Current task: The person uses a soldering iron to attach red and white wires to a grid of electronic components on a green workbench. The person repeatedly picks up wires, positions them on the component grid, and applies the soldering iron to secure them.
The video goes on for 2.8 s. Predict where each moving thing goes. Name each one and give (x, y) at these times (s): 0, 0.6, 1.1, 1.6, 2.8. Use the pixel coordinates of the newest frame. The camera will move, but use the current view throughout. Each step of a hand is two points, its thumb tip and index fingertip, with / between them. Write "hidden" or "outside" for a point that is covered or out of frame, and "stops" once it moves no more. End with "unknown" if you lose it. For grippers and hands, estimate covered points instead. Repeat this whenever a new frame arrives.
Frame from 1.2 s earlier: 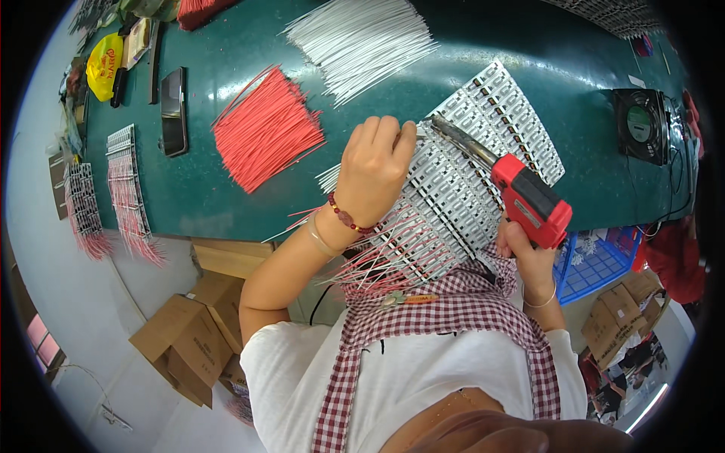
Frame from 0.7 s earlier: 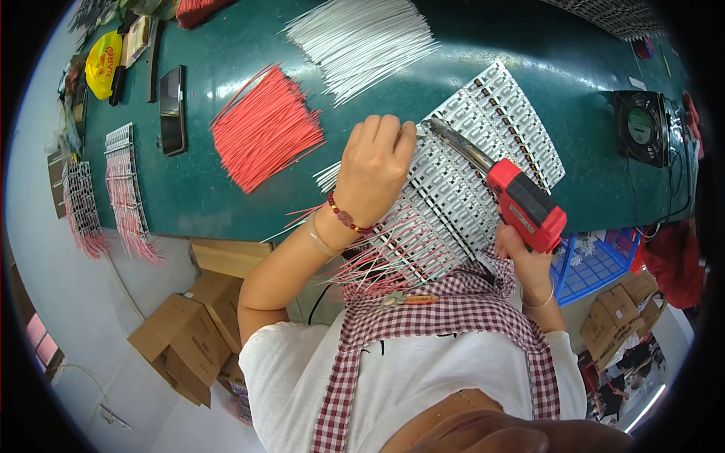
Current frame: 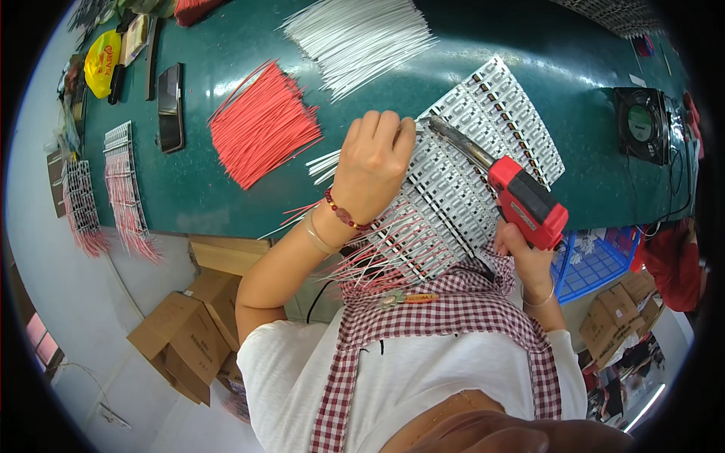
red and black soldering gun: (514, 191) (531, 191) (522, 201) (519, 203) (529, 215)
small bunch of white wires: (327, 165) (327, 166) (335, 179) (335, 176) (344, 183)
left hand: (396, 142)/(411, 122) (396, 141)/(409, 121) (403, 153)/(419, 130) (404, 150)/(420, 132) (418, 160)/(431, 137)
right hand: (496, 227)/(502, 214) (515, 228)/(510, 195) (509, 235)/(505, 207) (501, 238)/(505, 211) (504, 247)/(504, 226)

